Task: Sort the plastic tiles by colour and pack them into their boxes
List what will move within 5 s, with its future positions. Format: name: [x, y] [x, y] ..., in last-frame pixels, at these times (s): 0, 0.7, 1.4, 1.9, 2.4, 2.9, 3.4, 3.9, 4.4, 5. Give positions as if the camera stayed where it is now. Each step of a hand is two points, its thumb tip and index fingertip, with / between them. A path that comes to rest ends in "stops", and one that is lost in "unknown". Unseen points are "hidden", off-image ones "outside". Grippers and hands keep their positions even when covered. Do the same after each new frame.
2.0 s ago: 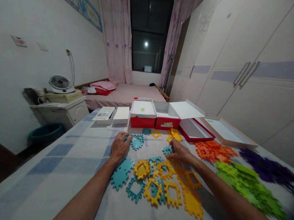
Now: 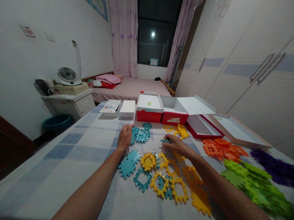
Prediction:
yellow square frame tile: [179, 189] [179, 189] [179, 189] [179, 189] [179, 189] [179, 189] [179, 189] [179, 189] [181, 175] [169, 171]
solid yellow tile stack: [201, 199] [201, 199] [195, 188] [183, 152] hidden hidden hidden hidden hidden hidden
yellow open frame tile: [148, 161] [148, 161] [148, 161] [148, 161] [148, 161] [148, 161] [149, 160] [175, 134] hidden hidden
yellow window tile: [162, 161] [162, 161] [162, 161] [162, 161] [162, 161] [169, 157] [180, 141] hidden hidden hidden
small yellow frame tile: [173, 167] [172, 161] [184, 148] hidden hidden hidden hidden hidden hidden hidden
right hand: [165, 144]/[165, 143] [172, 168]/[166, 157] [200, 207]/[190, 171] [180, 157]/[180, 144] [168, 146]/[167, 134] [166, 165]/[161, 149] [153, 168]/[149, 151] [174, 142]/[174, 130] [183, 185]/[176, 169] [168, 185]/[165, 167]

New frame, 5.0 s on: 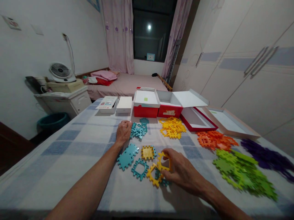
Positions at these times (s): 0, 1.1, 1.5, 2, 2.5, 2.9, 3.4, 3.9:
yellow square frame tile: [164, 161] [173, 125] hidden hidden hidden hidden hidden hidden
yellow arch frame tile: [155, 175] [171, 129] hidden hidden hidden hidden hidden hidden
yellow square panel tile: [148, 153] [148, 153] [147, 152] [155, 144] hidden hidden hidden hidden
teal window tile: [163, 178] [163, 178] [163, 178] [163, 178] [161, 175] [151, 154] [153, 141] [147, 132]
teal arch frame tile: hidden [151, 153] [151, 153] [151, 153] [151, 153] [148, 153] [152, 143] [146, 134]
left hand: [130, 122]/[133, 125] [130, 121]/[133, 125] [130, 120]/[134, 124] [132, 119]/[136, 122] [134, 119]/[138, 123] stops
right hand: [164, 173]/[161, 157] [172, 129]/[175, 119] [148, 159]/[145, 144] [157, 138]/[155, 138] [165, 189]/[160, 170] [152, 164]/[150, 150] [152, 143]/[150, 137] [131, 193]/[125, 165]

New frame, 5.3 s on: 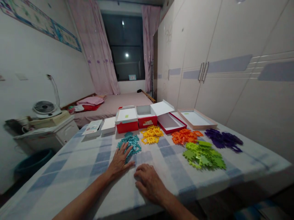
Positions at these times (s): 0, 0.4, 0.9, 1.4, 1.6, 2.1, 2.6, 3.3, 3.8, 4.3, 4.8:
bunch of purple tiles: [219, 137] [219, 137] [215, 136] [213, 134] [212, 134] [217, 128] [194, 121] stops
purple toothed tile: hidden hidden hidden hidden hidden hidden hidden [219, 135] [218, 119] [197, 122] [197, 122]
left hand: [133, 162]/[133, 147] [149, 146]/[149, 140] [162, 146]/[163, 145] [161, 149]/[163, 147] stops
right hand: [138, 185]/[135, 179] [152, 174]/[147, 172] [212, 136]/[216, 130] [209, 136]/[213, 131] [211, 136]/[213, 131] [214, 129]/[219, 125] [200, 115]/[206, 112] [215, 134]/[220, 134] [212, 119]/[220, 118] [211, 131]/[213, 130] [209, 128]/[211, 126]

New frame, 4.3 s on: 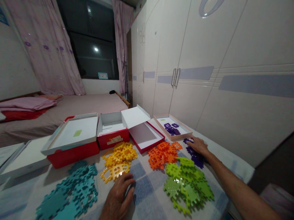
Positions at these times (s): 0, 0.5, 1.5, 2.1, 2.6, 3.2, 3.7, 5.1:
purple frame tile: [188, 141] [190, 139] [180, 132] [180, 132] [180, 132] hidden hidden hidden
small bunch of purple tiles: [196, 154] [196, 154] [194, 151] [198, 146] [199, 135] [177, 130] stops
right hand: [189, 141]/[190, 139] [187, 139]/[188, 135] [192, 153]/[195, 146] [199, 147]/[195, 140] [202, 136]/[199, 130] [196, 140]/[194, 138] [206, 160]/[205, 157] [202, 163]/[196, 154]

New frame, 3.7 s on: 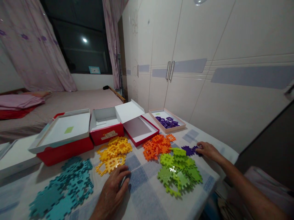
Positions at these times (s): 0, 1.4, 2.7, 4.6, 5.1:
magenta box lid: [141, 130] [141, 130] [141, 130] hidden [170, 116]
shallow beige box: [167, 120] [167, 120] [168, 120] [166, 127] [166, 127]
pair of purple tiles: [192, 150] [191, 147] [173, 122] hidden hidden
right hand: [197, 149]/[196, 146] [193, 151]/[188, 144] [172, 130]/[171, 130] unknown

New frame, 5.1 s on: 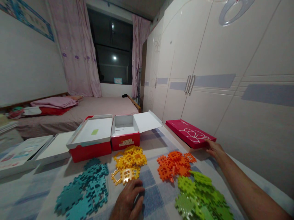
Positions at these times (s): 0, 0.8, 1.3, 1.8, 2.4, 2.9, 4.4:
red shoebox with hinged lid: [125, 132] [125, 132] [125, 132] [125, 132] [133, 132] [158, 134] [163, 137]
right hand: [203, 139]/[206, 139] [205, 137]/[208, 139] [199, 140]/[207, 143] [169, 138]/[165, 134] [144, 136]/[143, 134] [174, 138]/[170, 138] [168, 158]/[172, 155]

